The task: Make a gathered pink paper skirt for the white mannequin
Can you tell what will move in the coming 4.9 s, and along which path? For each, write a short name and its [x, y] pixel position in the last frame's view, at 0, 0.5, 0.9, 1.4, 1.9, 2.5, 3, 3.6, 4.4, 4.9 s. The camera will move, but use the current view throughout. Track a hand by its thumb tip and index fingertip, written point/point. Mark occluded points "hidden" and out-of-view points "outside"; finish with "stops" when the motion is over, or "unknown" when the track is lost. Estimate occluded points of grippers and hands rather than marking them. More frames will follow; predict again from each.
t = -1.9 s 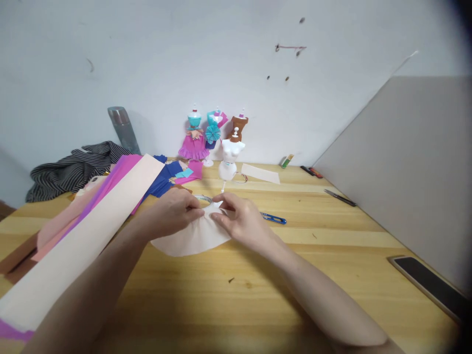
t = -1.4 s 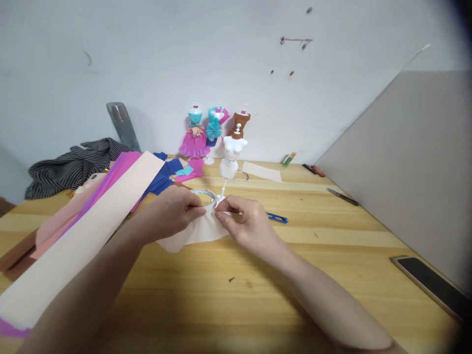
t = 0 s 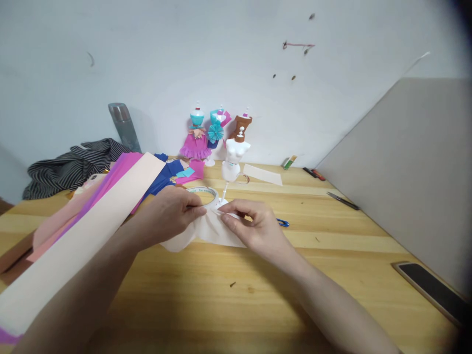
pale pink gathered paper skirt: [206, 229] [212, 226] [206, 201] [191, 198] [190, 205] [194, 228] [203, 234] [206, 238] [208, 237] [205, 231]
white tape roll: [203, 197] [201, 193] [190, 177] [182, 172] [187, 181] [193, 190] [202, 198] [207, 202] [207, 203] [202, 198]
left hand: [203, 208]/[196, 219] [202, 205]/[192, 217] [184, 188]/[176, 202] [178, 181]/[166, 196] [180, 182]/[172, 198] [188, 199]/[178, 211] [200, 210]/[190, 221] [206, 215]/[188, 226] [210, 218]/[190, 229] [203, 211]/[190, 223]
right hand: [223, 215]/[216, 217] [232, 219]/[221, 208] [270, 183]/[227, 181] [214, 230]/[207, 208] [207, 227]/[210, 236] [259, 214]/[248, 233] [218, 222]/[224, 223] [215, 221]/[220, 230] [214, 220]/[225, 226] [219, 218]/[226, 223]

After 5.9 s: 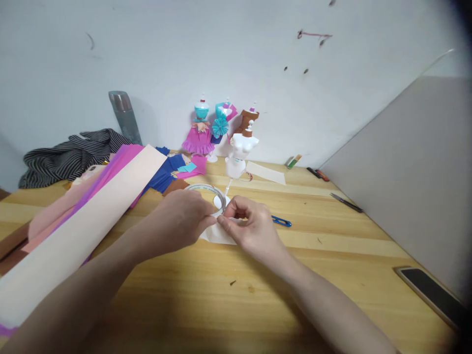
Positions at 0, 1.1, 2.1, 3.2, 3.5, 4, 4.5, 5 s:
pale pink gathered paper skirt: [214, 234] [209, 229] [214, 229] [221, 227] [218, 230] [220, 230] [221, 228] [207, 237]
white tape roll: [207, 198] [207, 195] [209, 195] [216, 192] [215, 194] [216, 194] [215, 195] [213, 199]
left hand: [212, 216]/[195, 228] [208, 208]/[200, 219] [211, 209]/[195, 221] [212, 205]/[205, 214] [214, 208]/[202, 217] [214, 208]/[201, 218] [214, 210]/[196, 220] [216, 214]/[196, 222]
right hand: [220, 216]/[229, 225] [224, 214]/[228, 222] [220, 211]/[227, 220] [230, 210]/[233, 216] [224, 216]/[223, 222] [226, 212]/[230, 217] [227, 209]/[235, 217] [230, 213]/[236, 225]

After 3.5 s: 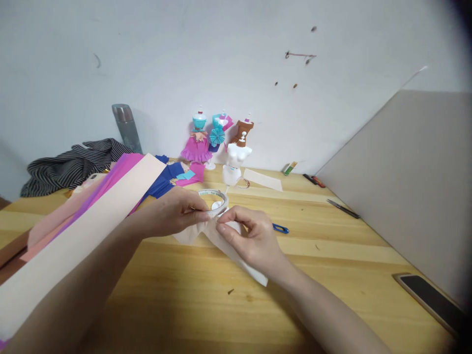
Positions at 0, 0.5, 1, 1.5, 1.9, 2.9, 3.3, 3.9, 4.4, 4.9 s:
pale pink gathered paper skirt: [214, 236] [216, 236] [217, 235] [203, 243] [215, 250] [201, 220] [199, 227] [204, 254] [215, 256] [212, 250]
white tape roll: [212, 201] [212, 201] [212, 202] [210, 206] [217, 216] hidden hidden [202, 216] [219, 214] [213, 210]
left hand: [210, 215]/[200, 224] [211, 215]/[198, 225] [210, 216]/[193, 226] [213, 221]/[193, 228] [209, 225]/[198, 236] [194, 238]/[195, 234] [191, 257]/[189, 254] [175, 221]/[178, 223] [215, 226]/[198, 224] [205, 217]/[187, 222]
right hand: [219, 222]/[219, 228] [222, 218]/[226, 224] [223, 215]/[231, 224] [226, 219]/[232, 231] [227, 216]/[222, 225] [220, 202]/[228, 216] [217, 203]/[226, 217] [215, 216]/[229, 226] [221, 214]/[226, 225] [235, 201]/[233, 217]

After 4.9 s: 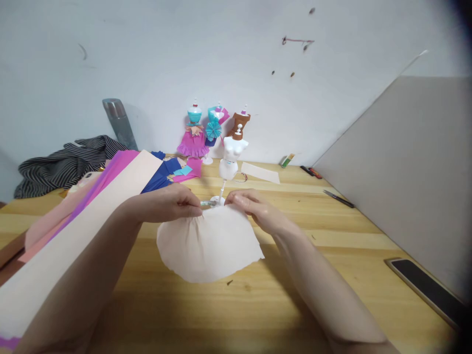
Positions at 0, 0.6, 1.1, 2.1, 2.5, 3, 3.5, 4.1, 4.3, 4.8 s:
pale pink gathered paper skirt: [209, 245] [208, 242] [207, 242] [204, 232] [207, 233] [210, 232] [211, 232] [206, 232] stops
white tape roll: [209, 206] [210, 201] [210, 199] [209, 193] [208, 191] [209, 192] stops
left hand: [201, 213]/[183, 219] [207, 209]/[188, 216] [210, 209]/[195, 221] [210, 205]/[193, 215] [207, 202]/[195, 214] [212, 207]/[195, 220] [210, 201]/[195, 212] [210, 202]/[195, 212] [210, 203]/[196, 212] [213, 207]/[198, 218]
right hand: [230, 196]/[229, 212] [216, 216]/[221, 220] [215, 213]/[223, 219] [216, 208]/[231, 215] [221, 205]/[226, 212] [216, 207]/[230, 212] [222, 205]/[229, 208] [225, 207]/[225, 213] [224, 205]/[227, 208] [220, 209]/[233, 209]

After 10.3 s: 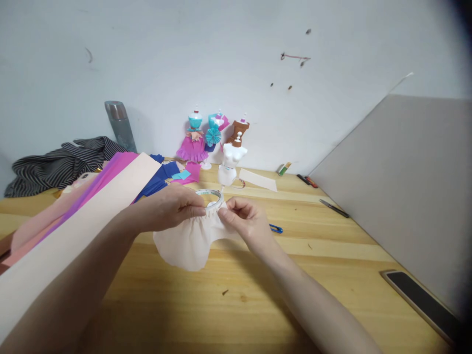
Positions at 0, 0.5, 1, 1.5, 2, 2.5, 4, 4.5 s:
pale pink gathered paper skirt: [195, 239] [198, 237] [194, 238] [195, 237] [194, 238] [194, 238] [185, 212] [184, 208]
white tape roll: [209, 200] [208, 196] [209, 196] [210, 195] [209, 197] [210, 197] [183, 176] [180, 175]
left hand: [207, 209]/[188, 218] [209, 210]/[190, 219] [205, 207]/[190, 217] [205, 207]/[187, 216] [206, 208]/[190, 217] [207, 208]/[192, 218] [180, 184]/[162, 193] [178, 182]/[162, 192]
right hand: [217, 208]/[223, 218] [217, 207]/[223, 217] [219, 207]/[224, 216] [223, 209]/[222, 211] [222, 208]/[222, 215] [218, 209]/[226, 214] [215, 208]/[209, 200] [215, 206]/[212, 204]

